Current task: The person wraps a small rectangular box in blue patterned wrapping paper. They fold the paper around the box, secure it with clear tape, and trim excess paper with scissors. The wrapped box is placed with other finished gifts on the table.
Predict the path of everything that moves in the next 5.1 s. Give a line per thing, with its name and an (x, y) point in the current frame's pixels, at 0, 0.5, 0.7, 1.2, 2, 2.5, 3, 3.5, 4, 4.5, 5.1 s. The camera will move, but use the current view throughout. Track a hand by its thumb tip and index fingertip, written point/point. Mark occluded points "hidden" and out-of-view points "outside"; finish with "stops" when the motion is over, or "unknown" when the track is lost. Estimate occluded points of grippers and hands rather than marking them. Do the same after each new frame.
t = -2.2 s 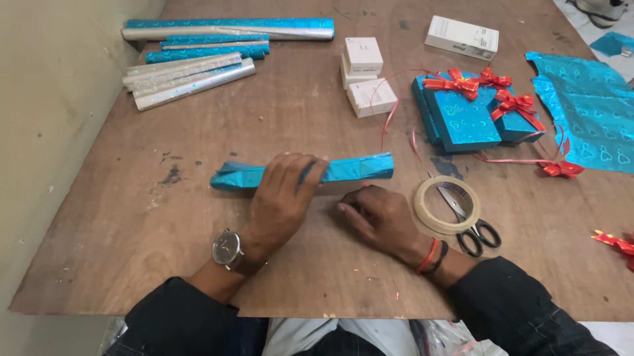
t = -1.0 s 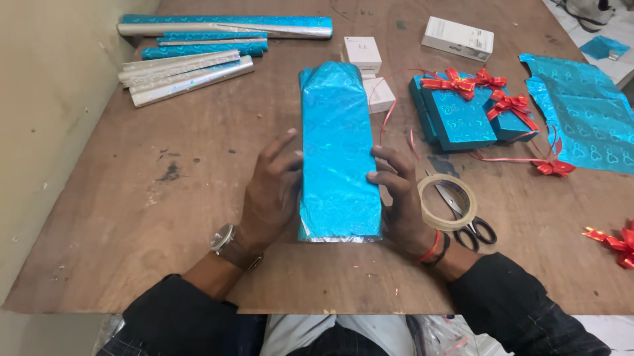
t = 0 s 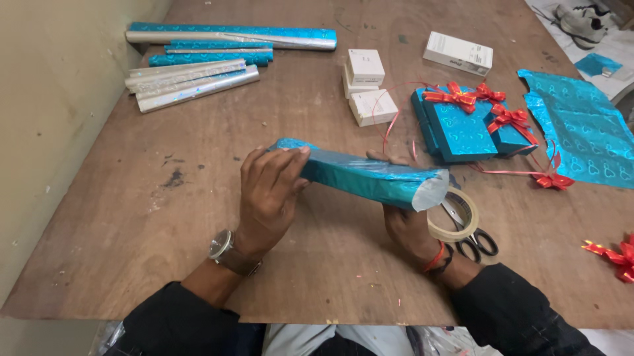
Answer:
box wrapped in shiny blue paper: (357, 177) (355, 181) (349, 187) (354, 191) (349, 183) (344, 183) (341, 184) (341, 183) (341, 184) (341, 186) (341, 191)
left hand: (305, 179)/(304, 148) (306, 184)/(306, 151) (313, 195)/(309, 172) (316, 197)/(308, 187) (321, 200)/(315, 182) (322, 198)/(317, 182) (324, 199)/(292, 163) (325, 200)/(308, 174) (329, 208)/(319, 187) (328, 211)/(330, 194) (329, 210)/(330, 191)
right hand: (381, 185)/(388, 161) (384, 191)/(394, 164) (373, 206)/(387, 172) (372, 201)/(375, 172) (374, 203)/(396, 180) (373, 200)/(383, 178) (370, 197)/(373, 180) (372, 196)/(375, 184) (366, 205)/(370, 186) (368, 202)/(369, 189) (370, 201)/(380, 196)

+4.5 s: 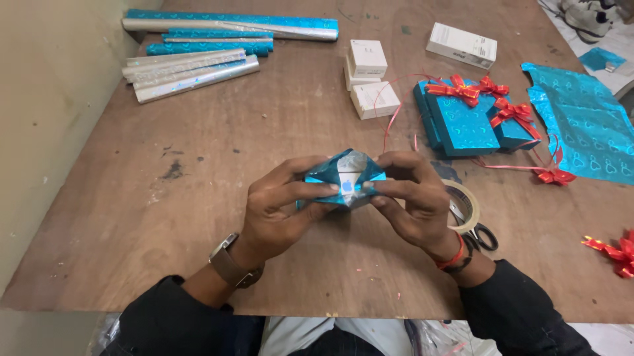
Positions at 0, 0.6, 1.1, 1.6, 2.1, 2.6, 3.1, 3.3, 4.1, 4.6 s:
left hand: (330, 206)/(333, 189) (331, 206)/(333, 187) (323, 199)/(315, 188) (326, 197)/(321, 189) (324, 193)/(324, 185) (326, 199)/(284, 149) (323, 193)/(313, 163) (320, 193)/(295, 162) (322, 185)/(322, 171) (316, 171)/(298, 136)
right hand: (371, 198)/(373, 185) (373, 197)/(383, 192) (374, 196)/(382, 186) (372, 197)/(378, 186) (371, 197)/(375, 188) (376, 188)/(376, 183) (378, 190)/(396, 170) (374, 193)/(384, 175) (378, 184)/(380, 171) (368, 173)/(360, 146)

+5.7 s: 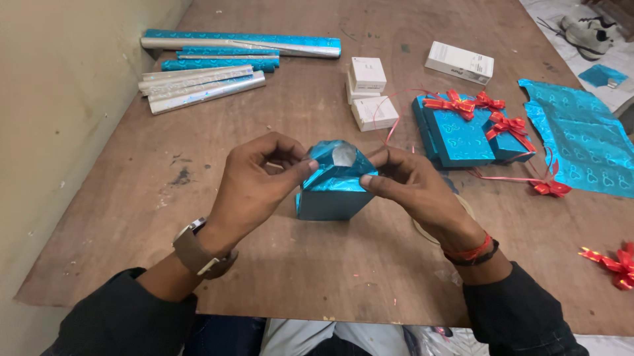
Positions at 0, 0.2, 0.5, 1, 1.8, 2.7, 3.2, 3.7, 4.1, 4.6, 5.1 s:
box wrapped in shiny blue paper: (336, 184) (336, 184) (337, 185) (336, 185) (336, 189) (335, 187) (335, 187) (335, 190) (335, 188) (337, 193) (335, 200)
left hand: (313, 165)/(307, 158) (316, 166)/(308, 158) (316, 169)/(316, 163) (318, 168)/(323, 163) (295, 157)/(307, 151) (321, 170)/(315, 153) (325, 174)/(317, 160) (324, 181)/(322, 168) (323, 173)/(321, 140) (324, 175)/(332, 167) (325, 190)/(334, 178)
right hand: (364, 183)/(360, 177) (365, 183)/(360, 176) (364, 183)/(360, 177) (365, 182)/(360, 178) (365, 183)/(363, 177) (362, 182)/(362, 178) (364, 180)/(361, 177) (363, 179)/(363, 177) (366, 180)/(365, 177) (368, 180)/(363, 176) (366, 211)/(359, 184)

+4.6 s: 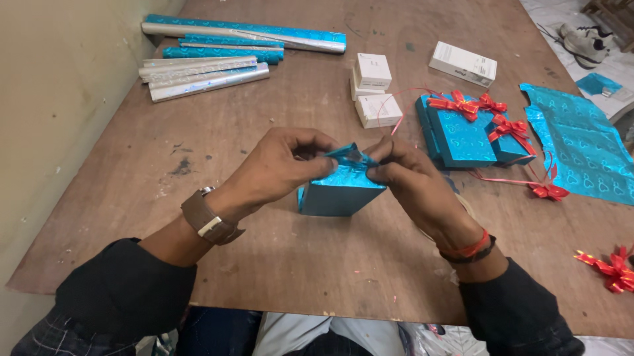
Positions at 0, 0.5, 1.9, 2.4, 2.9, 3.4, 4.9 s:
left hand: (331, 166)/(338, 159) (332, 181)/(341, 169) (324, 182)/(310, 155) (327, 173)/(317, 159) (321, 160)/(317, 141) (313, 156)/(315, 160) (312, 158)/(315, 158)
right hand: (374, 174)/(369, 169) (372, 203)/(367, 176) (363, 181)/(384, 125) (372, 168)/(382, 125) (372, 171)/(388, 152) (374, 174)/(381, 159) (369, 170)/(364, 161)

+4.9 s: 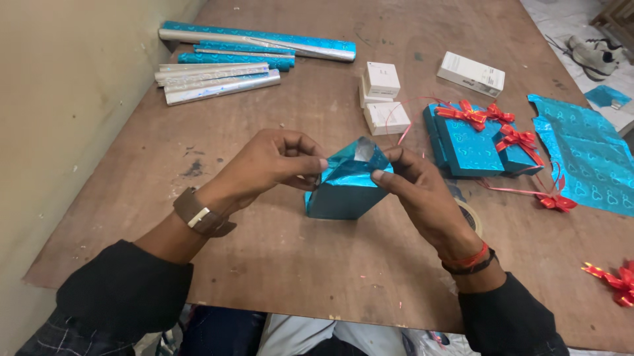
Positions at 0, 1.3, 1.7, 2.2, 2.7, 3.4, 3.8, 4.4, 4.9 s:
left hand: (321, 163)/(324, 162) (337, 175)/(328, 164) (336, 201)/(331, 165) (336, 170)/(326, 158) (335, 164)/(338, 168) (335, 165)/(345, 160) (334, 166)/(347, 160) (351, 185)/(355, 173) (344, 172)/(354, 166)
right hand: (377, 176)/(372, 167) (388, 169)/(377, 154) (390, 169)/(380, 155) (383, 170)/(379, 169) (392, 165)/(378, 166) (380, 171)/(370, 166) (380, 187)/(374, 165) (377, 188)/(375, 165) (368, 172)/(370, 166)

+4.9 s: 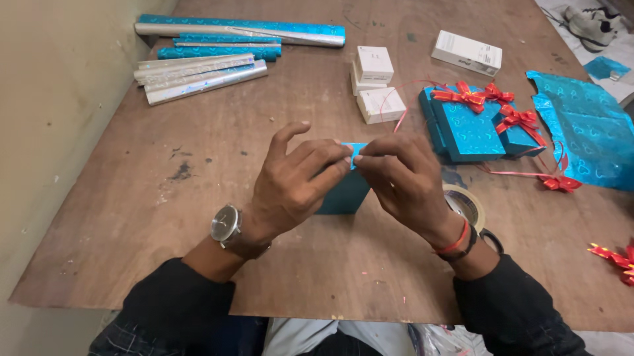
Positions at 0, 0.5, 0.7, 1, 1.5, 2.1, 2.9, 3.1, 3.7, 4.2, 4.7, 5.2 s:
box wrapped in shiny blue paper: (347, 185) (346, 183) (345, 182) (343, 173) stops
roll of clear tape: (458, 211) (458, 211) (458, 211) (458, 211) (458, 211) (427, 186) (394, 183) (394, 187) (370, 211) (370, 221) stops
black-handled scissors: (475, 227) (475, 227) (475, 227) (475, 227) (475, 227) (475, 227) (475, 227) (475, 227) (475, 227) (469, 227) (457, 224) (414, 235)
left hand: (335, 169)/(345, 163) (340, 173)/(342, 165) (345, 180)/(343, 164) (355, 190)/(357, 174) (361, 197)/(355, 178) (359, 193)/(356, 174) (362, 195)/(358, 185) (360, 196)/(349, 192) (355, 191)/(348, 190) stops
right hand: (360, 168)/(362, 162) (366, 173)/(362, 162) (360, 170)/(364, 160) (359, 171)/(365, 159) (440, 190)/(446, 174) (425, 227)/(428, 213) (376, 240)/(381, 225) (374, 241)/(379, 227) (370, 262)/(370, 244) (481, 248)/(483, 235) (463, 251)/(463, 217) (437, 277)/(416, 228)

